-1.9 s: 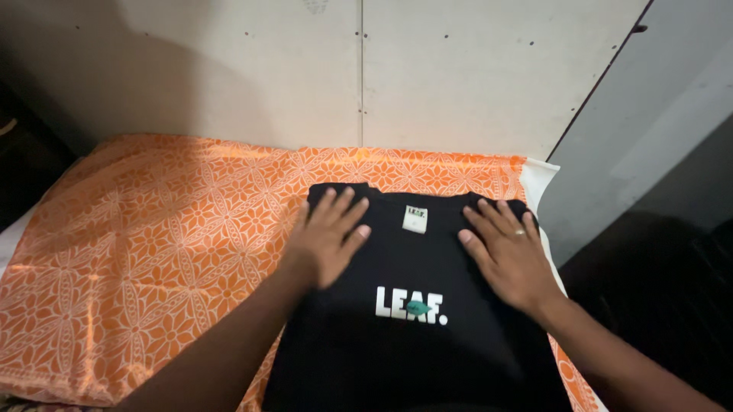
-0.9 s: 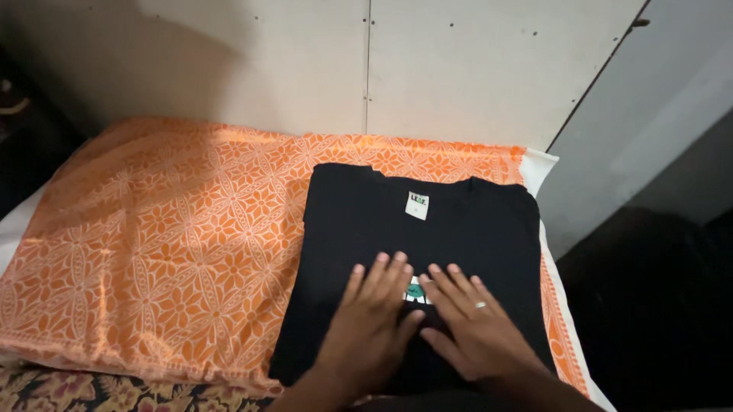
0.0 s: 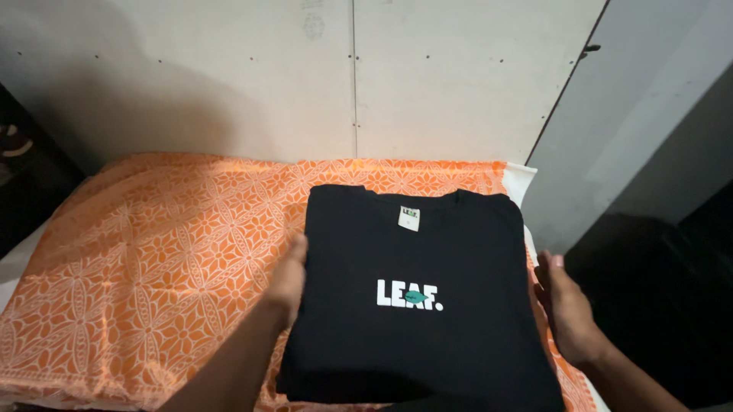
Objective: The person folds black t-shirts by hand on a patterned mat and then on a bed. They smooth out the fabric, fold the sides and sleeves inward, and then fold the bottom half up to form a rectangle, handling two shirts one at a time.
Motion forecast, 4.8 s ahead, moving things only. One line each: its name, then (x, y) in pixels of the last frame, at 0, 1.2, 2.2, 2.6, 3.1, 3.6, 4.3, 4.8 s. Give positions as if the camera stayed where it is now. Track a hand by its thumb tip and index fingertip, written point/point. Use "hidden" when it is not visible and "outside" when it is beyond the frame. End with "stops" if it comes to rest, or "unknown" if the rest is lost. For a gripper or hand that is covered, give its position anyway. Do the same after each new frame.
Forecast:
left hand: (300, 231)/(338, 239) (299, 341)/(287, 335) (296, 206)/(314, 208) (303, 217)/(318, 215) (300, 217)/(321, 221) (361, 218)/(351, 188) (392, 286)/(371, 242) (283, 269)/(272, 253)
right hand: (547, 255)/(524, 260) (563, 165)/(534, 176) (550, 227)/(528, 229) (556, 237)/(525, 234) (540, 235)/(522, 240) (432, 229)/(439, 196) (469, 293)/(490, 253) (563, 301)/(564, 303)

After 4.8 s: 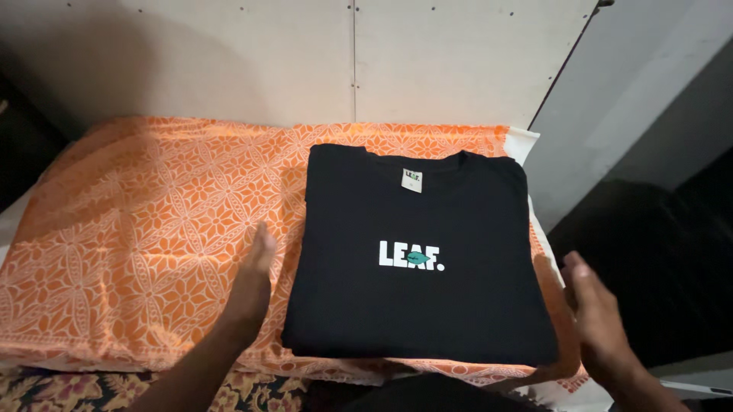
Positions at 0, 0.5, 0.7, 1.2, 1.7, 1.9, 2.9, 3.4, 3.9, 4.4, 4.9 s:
folded black LEAF t-shirt: (417, 254) (417, 254) (423, 258) (422, 266) (422, 266) (422, 266) (422, 266) (422, 266) (427, 267) (429, 260) (429, 260)
left hand: (282, 237)/(268, 223) (315, 177)/(334, 180) (327, 174)/(341, 176) (377, 186)/(355, 156) (404, 245)/(387, 200) (389, 195)/(369, 160) (384, 257)/(357, 216) (320, 285)/(298, 243) (314, 238)/(329, 249) (274, 182)/(286, 186) (374, 173)/(356, 154)
right hand: (569, 263)/(567, 266) (563, 206)/(533, 213) (528, 199)/(511, 212) (446, 200)/(455, 169) (442, 261)/(448, 215) (464, 219)/(476, 179) (459, 176)/(479, 149) (516, 314)/(533, 278) (540, 287)/(537, 289) (574, 198)/(553, 201) (491, 185)/(488, 164)

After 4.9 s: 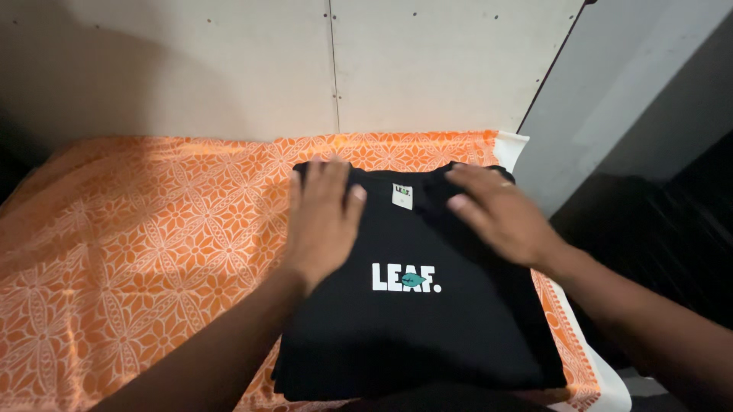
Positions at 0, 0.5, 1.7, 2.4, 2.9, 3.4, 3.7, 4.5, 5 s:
folded black LEAF t-shirt: (412, 277) (412, 277) (394, 284) (410, 265) stops
left hand: (347, 185)/(329, 164) (367, 221)/(347, 186) (282, 313)/(280, 311) (365, 373)/(338, 308) outside/(365, 358) outside/(355, 368) outside/(355, 363) outside outside
right hand: (468, 195)/(465, 171) (446, 212)/(452, 175) (517, 325)/(509, 312) (483, 325)/(507, 258) (304, 235)/(290, 195) (400, 278)/(403, 230) (429, 221)/(433, 184) (406, 370)/(375, 319) outside

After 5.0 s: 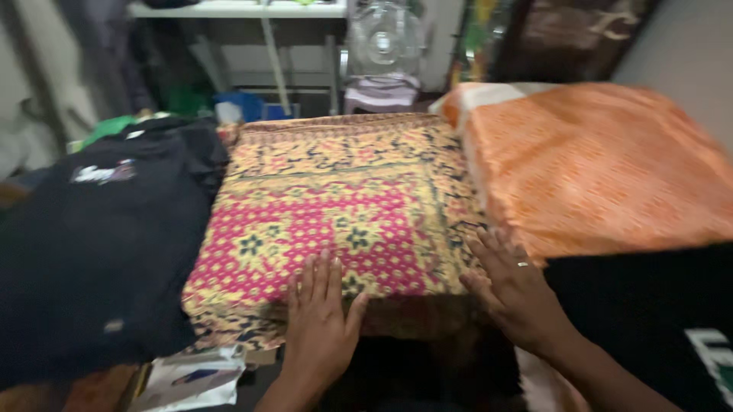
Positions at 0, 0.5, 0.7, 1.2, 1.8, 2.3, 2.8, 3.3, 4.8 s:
black t-shirt with colorful logo: (97, 246) (97, 246) (97, 246) (97, 246) (90, 225) (22, 222) (82, 157) (188, 133) (347, 172)
left hand: (362, 298)/(331, 262) (214, 299)/(181, 273) (181, 301)/(163, 281) (123, 302)/(104, 287) (141, 310)/(128, 310) (120, 246)/(46, 235) (110, 215)/(129, 210) (70, 125)/(105, 118) (221, 196)/(250, 210)
right hand: (469, 283)/(473, 240) (305, 261)/(307, 223) (266, 250)/(274, 230) (167, 197)/(184, 204) (159, 185)/(173, 188) (104, 154)/(104, 156) (175, 29)/(170, 24) (390, 31)/(391, 30) (480, 171)/(475, 179)

